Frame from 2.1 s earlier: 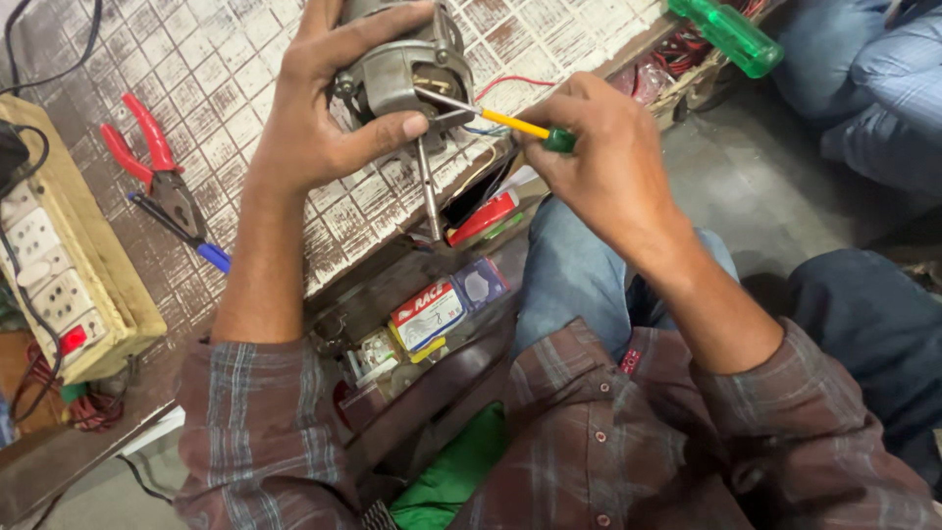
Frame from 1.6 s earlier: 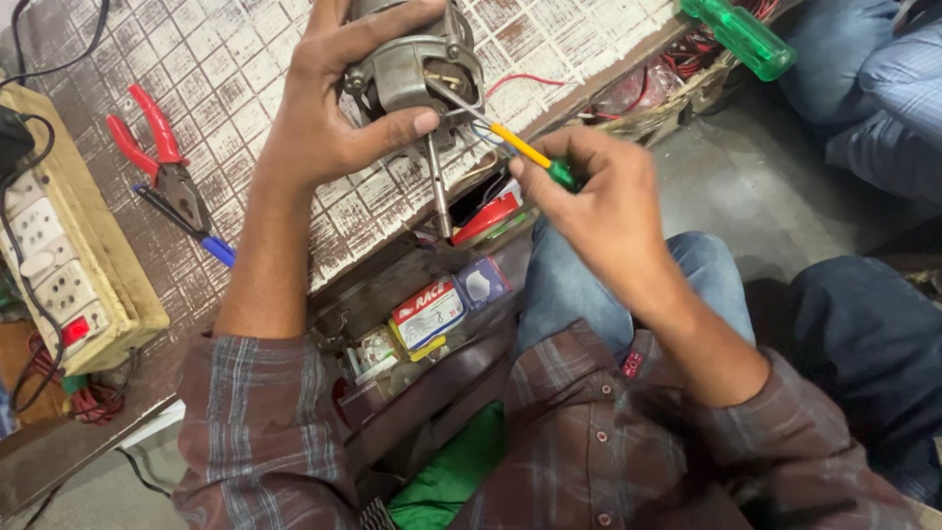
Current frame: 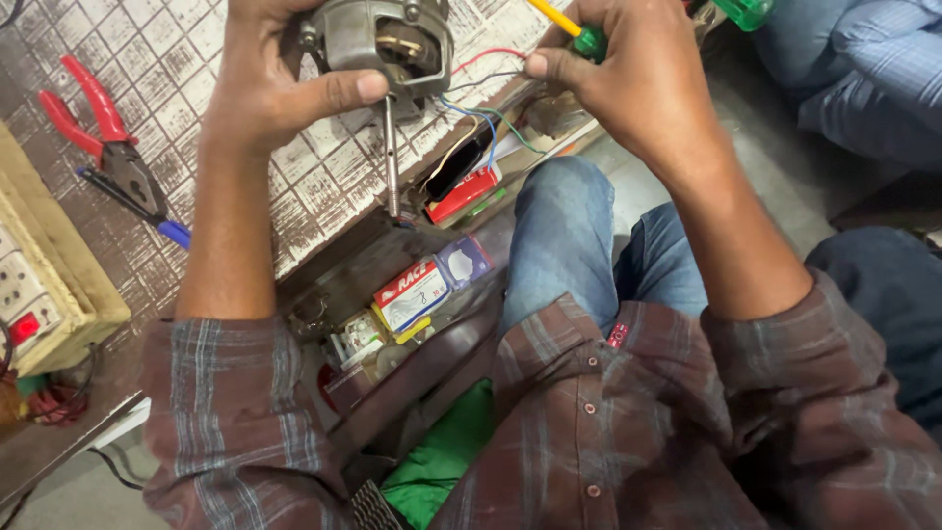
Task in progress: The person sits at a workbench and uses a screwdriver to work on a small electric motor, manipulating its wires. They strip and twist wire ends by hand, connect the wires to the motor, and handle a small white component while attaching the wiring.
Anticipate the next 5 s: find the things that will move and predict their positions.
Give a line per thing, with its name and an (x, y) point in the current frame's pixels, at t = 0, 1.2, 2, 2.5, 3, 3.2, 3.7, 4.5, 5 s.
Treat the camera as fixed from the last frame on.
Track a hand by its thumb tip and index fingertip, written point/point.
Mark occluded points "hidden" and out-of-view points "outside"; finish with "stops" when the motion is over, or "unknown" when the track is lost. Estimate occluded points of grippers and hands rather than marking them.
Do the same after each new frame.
small grey electric motor: (383, 41) (386, 27) (386, 26) (386, 27) (386, 23) (381, 31) (373, 30) (379, 52) (379, 52)
small yellow screwdriver with green handle: (556, 18) hidden (604, 13) outside outside outside outside outside (588, 92)
red motor wire: (489, 53) hidden (497, 57) (493, 32) (448, 54) (436, 4) outside outside outside
left hand: (380, 96)/(356, 1) (390, 107)/outside (394, 107)/outside (389, 112)/outside (387, 110)/outside (373, 109)/outside (350, 33)/outside outside outside

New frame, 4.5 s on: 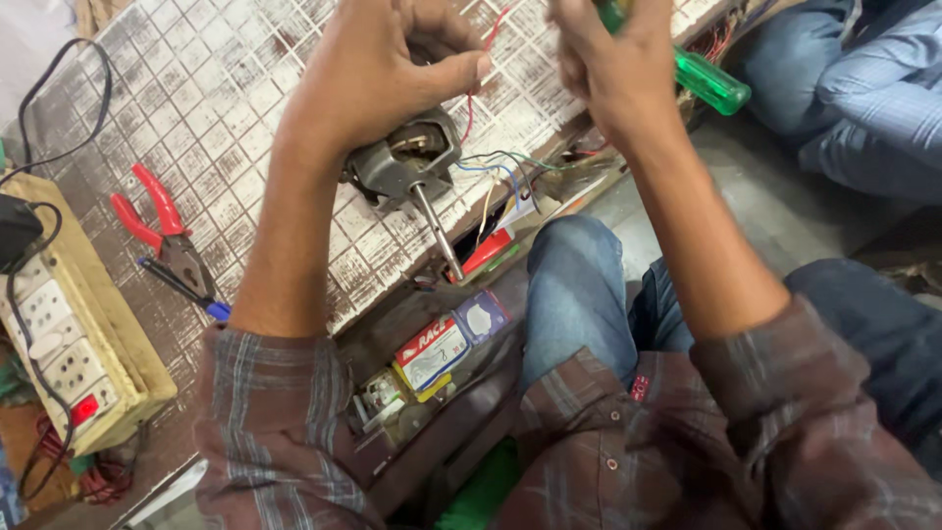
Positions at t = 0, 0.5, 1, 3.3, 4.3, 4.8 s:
small yellow screwdriver with green handle: (609, 12) (590, 165) (554, 10) hidden hidden hidden
left hand: (482, 68)/(470, 58) (476, 63)/(468, 61) (470, 69)/(461, 65) (420, 85)/(403, 52) (479, 82)/(466, 64) (479, 81)/(462, 66)
right hand: outside/(566, 27) (527, 153)/(526, 136) (479, 57)/(491, 55) (589, 196)/(552, 212) (527, 190)/(465, 239) (533, 179)/(467, 240)

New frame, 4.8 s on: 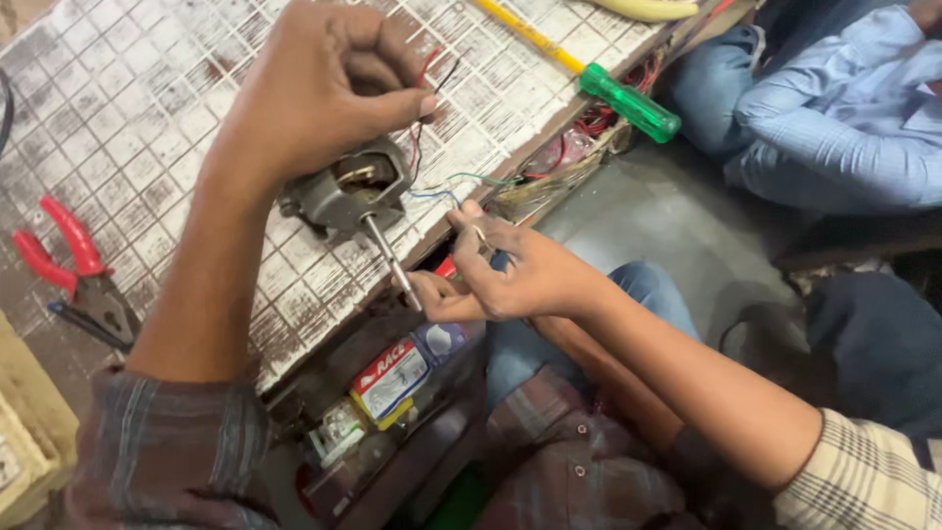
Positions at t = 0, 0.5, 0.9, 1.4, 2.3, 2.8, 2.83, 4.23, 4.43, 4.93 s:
small yellow screwdriver with green handle: hidden hidden (531, 293) (514, 251) (480, 225) (485, 223) (481, 222) (503, 228) (538, 230) (525, 259)
left hand: (427, 109)/(410, 93) (434, 106)/(413, 90) (424, 108)/(406, 92) (425, 104)/(408, 86) (433, 105)/(413, 84) (428, 105)/(409, 85) (429, 106)/(410, 85) (383, 102)/(364, 79) unknown
right hand: (486, 203)/(423, 266) (490, 231)/(451, 234) (489, 275)/(510, 298) (502, 278)/(519, 219) (504, 270)/(510, 240) (506, 270)/(510, 240) (505, 271)/(510, 240) (515, 270)/(528, 240) (528, 259)/(542, 235) (511, 262)/(520, 232)

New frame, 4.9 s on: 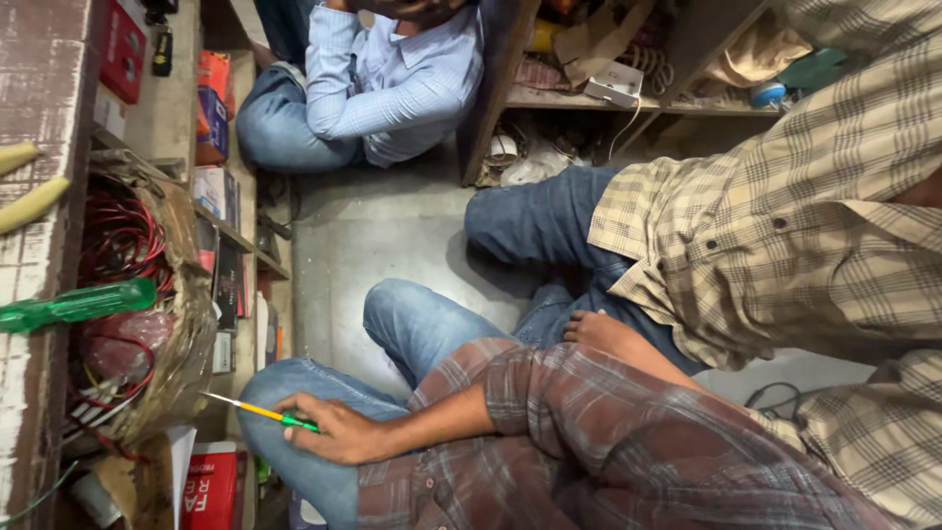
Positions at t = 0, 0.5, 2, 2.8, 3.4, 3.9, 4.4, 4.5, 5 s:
small yellow screwdriver with green handle: (265, 412) (278, 407) (295, 392) (286, 404) (289, 403) (202, 432) (209, 427) (207, 445) (165, 499)
right hand: (251, 433)/(237, 398) (273, 431)/(268, 397) (284, 417)/(280, 398) (278, 432)/(274, 409) (282, 429)/(278, 407) (249, 454)/(220, 421) (255, 442)/(231, 425) (261, 445)/(235, 430) (248, 493)/(211, 480)

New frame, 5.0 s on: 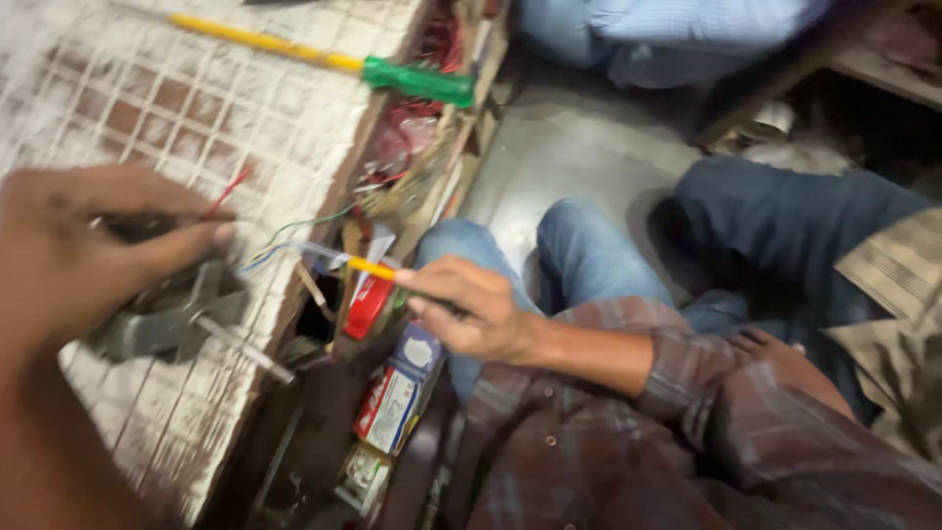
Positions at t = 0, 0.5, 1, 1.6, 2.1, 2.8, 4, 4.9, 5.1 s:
small yellow screwdriver with green handle: (371, 268) (364, 273) (450, 249) (407, 270) (406, 272) (438, 262) (401, 244) (407, 244) (406, 264)
red motor wire: (225, 194) (211, 199) (264, 174) (206, 173) (183, 197) (234, 180) (261, 168) (256, 165) (253, 163)
left hand: (223, 229)/(219, 212) (213, 231)/(212, 212) (248, 221)/(243, 197) (207, 222)/(197, 205) (188, 230)/(175, 215) (215, 221)/(198, 201) (262, 204)/(245, 187) (261, 206)/(241, 190) (259, 204)/(237, 189)
right hand: (419, 302)/(407, 274) (413, 306)/(401, 279) (475, 285)/(467, 249) (442, 303)/(431, 269) (440, 302)/(427, 266) (463, 292)/(454, 261) (365, 263)/(364, 247) (336, 228)/(335, 211) (334, 253)/(330, 237)

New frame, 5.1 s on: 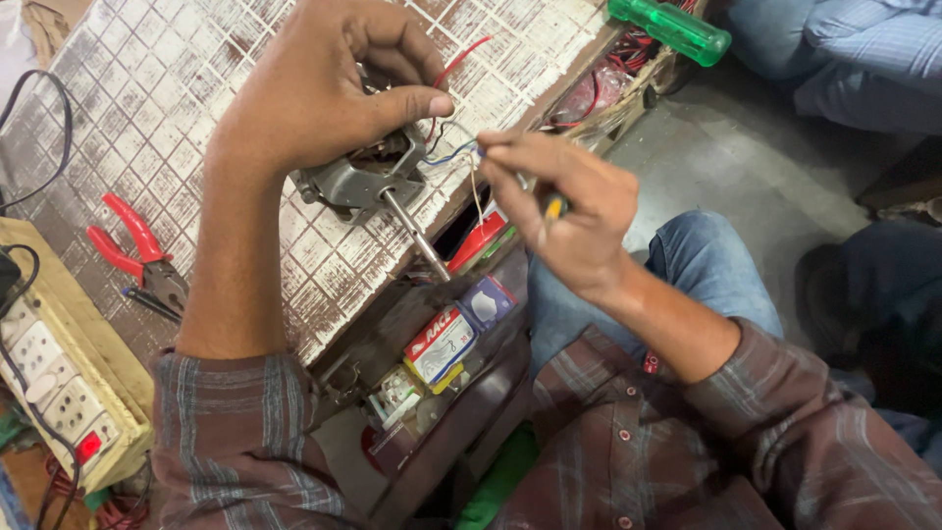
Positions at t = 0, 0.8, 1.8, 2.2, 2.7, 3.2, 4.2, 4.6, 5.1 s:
small yellow screwdriver with green handle: (553, 211) (462, 314) (553, 191) (567, 188) (590, 134) (578, 126) (602, 129) (563, 134) (521, 59)
red motor wire: (453, 63) (449, 70) (456, 68) (456, 69) (432, 75) (434, 71) (459, 72) stops
left hand: (443, 105)/(428, 85) (438, 110)/(428, 85) (443, 109)/(428, 81) (442, 109)/(430, 83) (404, 115)/(401, 96) (410, 115)/(404, 89) (445, 116)/(432, 90) (445, 116)/(432, 89) (454, 116)/(439, 88)
right hand: (490, 176)/(496, 158) (445, 277)/(443, 260) (489, 219)/(542, 159) (495, 216)/(546, 139) (517, 157)/(523, 139) (517, 153)/(519, 139) (517, 165)/(533, 131) (511, 161)/(522, 143) (484, 83)/(502, 70)

